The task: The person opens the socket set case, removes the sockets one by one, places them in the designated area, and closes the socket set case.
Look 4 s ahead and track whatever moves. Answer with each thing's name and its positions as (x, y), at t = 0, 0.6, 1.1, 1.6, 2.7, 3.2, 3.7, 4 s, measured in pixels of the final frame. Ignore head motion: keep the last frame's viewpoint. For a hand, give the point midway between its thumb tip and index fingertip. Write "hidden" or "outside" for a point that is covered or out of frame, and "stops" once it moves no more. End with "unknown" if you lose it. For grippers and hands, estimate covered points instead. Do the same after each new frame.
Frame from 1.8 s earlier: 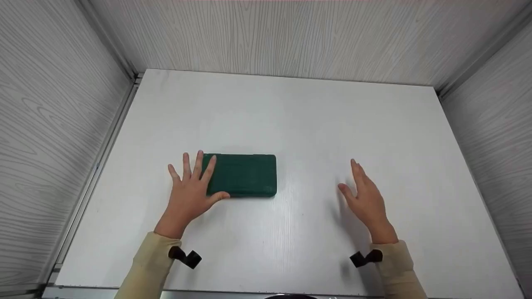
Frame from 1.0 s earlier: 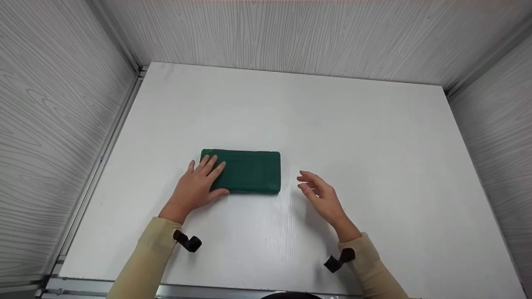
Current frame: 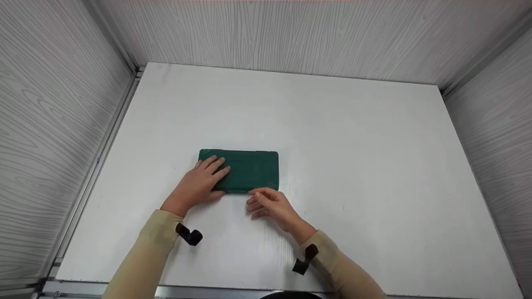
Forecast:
right hand: (249, 190) (243, 189) (242, 188) (241, 191) (242, 196) (260, 182) (268, 176) (266, 175)

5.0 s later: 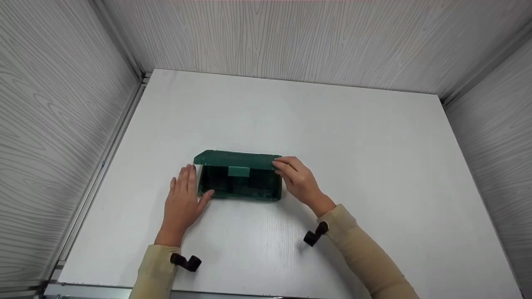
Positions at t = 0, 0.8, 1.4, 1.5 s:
green plastic socket set case: (240, 176) (242, 165) (242, 160) (242, 160)
right hand: (271, 163) (274, 131) (272, 118) (272, 120)

